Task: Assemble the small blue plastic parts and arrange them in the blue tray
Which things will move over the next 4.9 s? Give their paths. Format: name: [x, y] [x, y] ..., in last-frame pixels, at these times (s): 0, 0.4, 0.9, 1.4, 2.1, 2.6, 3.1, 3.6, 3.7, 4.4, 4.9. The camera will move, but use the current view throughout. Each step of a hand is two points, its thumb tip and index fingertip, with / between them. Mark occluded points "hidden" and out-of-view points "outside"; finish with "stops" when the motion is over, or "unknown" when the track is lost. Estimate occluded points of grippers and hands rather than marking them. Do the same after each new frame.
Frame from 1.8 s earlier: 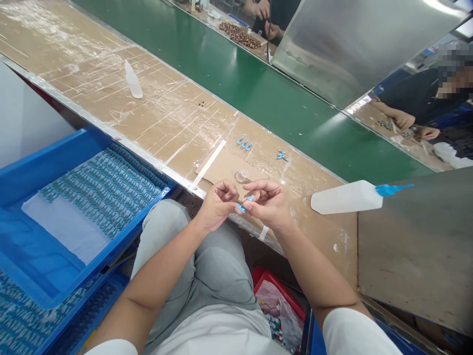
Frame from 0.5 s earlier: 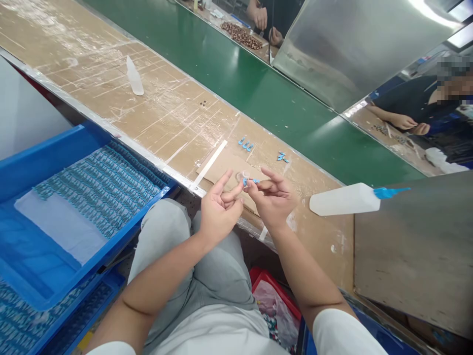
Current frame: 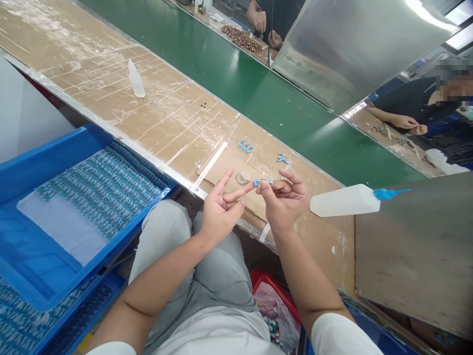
blue hair clip with round cap: [262, 183] [264, 188] [264, 155] [255, 152] stops
round blue plastic cap: hidden hidden hidden [206, 191] [226, 191] [243, 191] [229, 178] stops
small blue hair clip: [286, 162] [286, 162] [286, 162] [286, 162] [286, 162] [286, 162] [287, 163] [289, 165] [287, 166] [265, 171] [263, 177]
left hand: [250, 201]/[231, 168] [252, 207]/[230, 168] [222, 181]/[221, 173] [211, 173]/[212, 170] [216, 174]/[228, 175] [243, 195]/[248, 185] [228, 178]/[229, 171] stops
right hand: [261, 183]/[277, 173] [263, 186]/[273, 185] [268, 155]/[275, 151] [256, 153]/[260, 149] [219, 202]/[216, 193] [245, 192]/[244, 187] [286, 163]/[289, 161] [284, 164]/[284, 166] [283, 166]/[283, 167] [264, 178]/[261, 170] [264, 180]/[261, 179]

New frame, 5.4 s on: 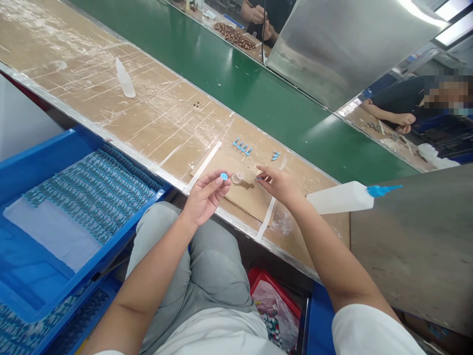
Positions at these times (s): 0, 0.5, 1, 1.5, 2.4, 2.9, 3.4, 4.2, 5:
round blue plastic cap: [224, 177] [224, 176] [223, 175] [223, 175] [224, 175] [231, 182] [231, 183] [229, 187] [231, 203]
small blue hair clip: [259, 175] [258, 176] [259, 176] [246, 171] [248, 172] [243, 182] [239, 183] [236, 185] [237, 197]
left hand: [223, 180]/[223, 171] [222, 181]/[223, 171] [221, 179]/[222, 172] [223, 180]/[222, 172] [223, 179]/[223, 172] [230, 186]/[232, 178] [230, 187]/[232, 179] [230, 193]/[229, 183] [235, 210]/[228, 199]
right hand: [259, 180]/[256, 168] [257, 180]/[255, 176] [259, 178]/[260, 175] [249, 175]/[247, 171] [250, 173]/[253, 168] [247, 185]/[251, 179] [242, 187]/[247, 181] [237, 191]/[242, 183] [235, 203]/[239, 190]

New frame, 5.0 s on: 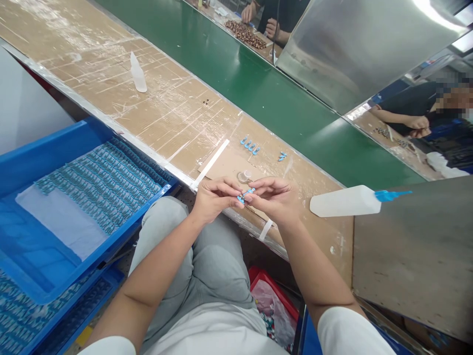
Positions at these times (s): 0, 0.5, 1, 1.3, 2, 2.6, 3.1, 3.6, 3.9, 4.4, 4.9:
round blue plastic cap: [240, 199] [248, 216] [270, 254] [285, 285] [293, 248] [281, 241] [278, 243] [269, 231] [268, 219] [266, 177] [265, 157]
small blue hair clip: [249, 192] [255, 207] [283, 245] [303, 272] [314, 256] [298, 249] [294, 251] [284, 237] [281, 223] [264, 158] [266, 156]
left hand: [243, 207]/[237, 195] [248, 222]/[242, 211] [267, 255]/[267, 248] [280, 280]/[277, 268] [293, 268]/[266, 217] [279, 260]/[250, 211] [275, 256]/[252, 212] [270, 239]/[248, 206] [260, 232]/[238, 199] [194, 205]/[192, 196] [206, 207]/[206, 202]
right hand: [244, 200]/[248, 187] [248, 211]/[247, 194] [271, 250]/[272, 221] [286, 276]/[289, 248] [297, 248]/[312, 236] [285, 249]/[299, 242] [284, 247]/[295, 242] [273, 236]/[285, 235] [276, 226]/[288, 217] [265, 160]/[269, 155] [276, 176]/[277, 171]

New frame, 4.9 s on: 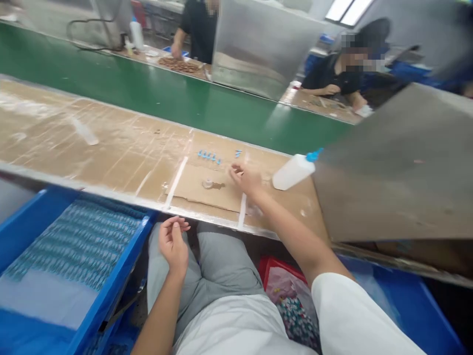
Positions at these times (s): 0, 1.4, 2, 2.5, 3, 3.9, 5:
round blue plastic cap: hidden hidden hidden hidden hidden [292, 255] [259, 228]
left hand: [177, 223]/[177, 218] [288, 234]/[286, 230] [285, 235]/[283, 230] [287, 235]/[286, 231] [288, 235]/[285, 230] [286, 236]/[296, 238] [258, 229]/[256, 221]

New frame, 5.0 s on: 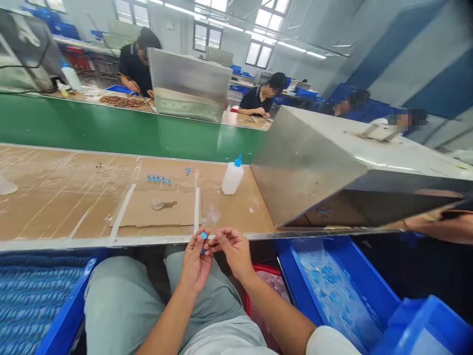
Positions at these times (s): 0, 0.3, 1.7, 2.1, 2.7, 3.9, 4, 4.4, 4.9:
round blue plastic cap: [204, 236] [173, 227] [123, 222] [126, 221] [127, 217] [131, 216] stops
small blue hair clip: [187, 174] [187, 174] hidden hidden hidden [166, 193] [161, 196] stops
left hand: [202, 237]/[202, 231] [173, 229]/[171, 223] [123, 224]/[124, 218] [123, 223]/[126, 219] [125, 221]/[126, 217] [130, 219]/[129, 214] [130, 219]/[130, 214] stops
right hand: [219, 234]/[218, 234] [202, 202]/[202, 201] unknown

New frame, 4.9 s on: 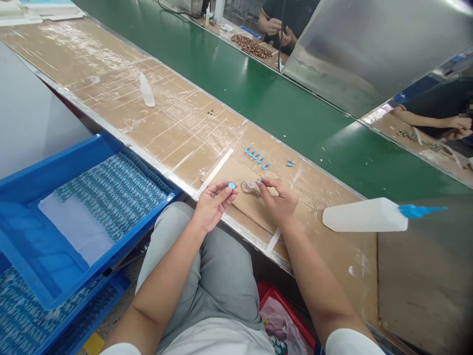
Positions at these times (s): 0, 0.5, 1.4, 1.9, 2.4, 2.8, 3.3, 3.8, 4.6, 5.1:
round blue plastic cap: [231, 185] [239, 193] [239, 196] [238, 199] [242, 201] [242, 205] [242, 223] [246, 221] [258, 208] [257, 207]
small blue hair clip: [259, 181] [257, 191] [249, 196] [247, 198] [251, 198] [250, 199] [249, 212] [255, 212] [269, 209] [268, 207]
left hand: [231, 189]/[230, 183] [240, 196]/[239, 189] [241, 202]/[237, 193] [241, 206]/[237, 195] [244, 209]/[239, 198] [247, 212]/[240, 202] [243, 233]/[233, 218] [248, 228]/[240, 217] [250, 222]/[255, 207] [250, 222]/[256, 208]
right hand: [260, 184]/[260, 180] [261, 195]/[265, 189] [248, 201]/[254, 194] [245, 203]/[251, 195] [247, 202]/[254, 196] [248, 202]/[250, 197] [243, 219]/[247, 210] [251, 218]/[257, 209] [263, 209]/[271, 205] [262, 207]/[269, 206]

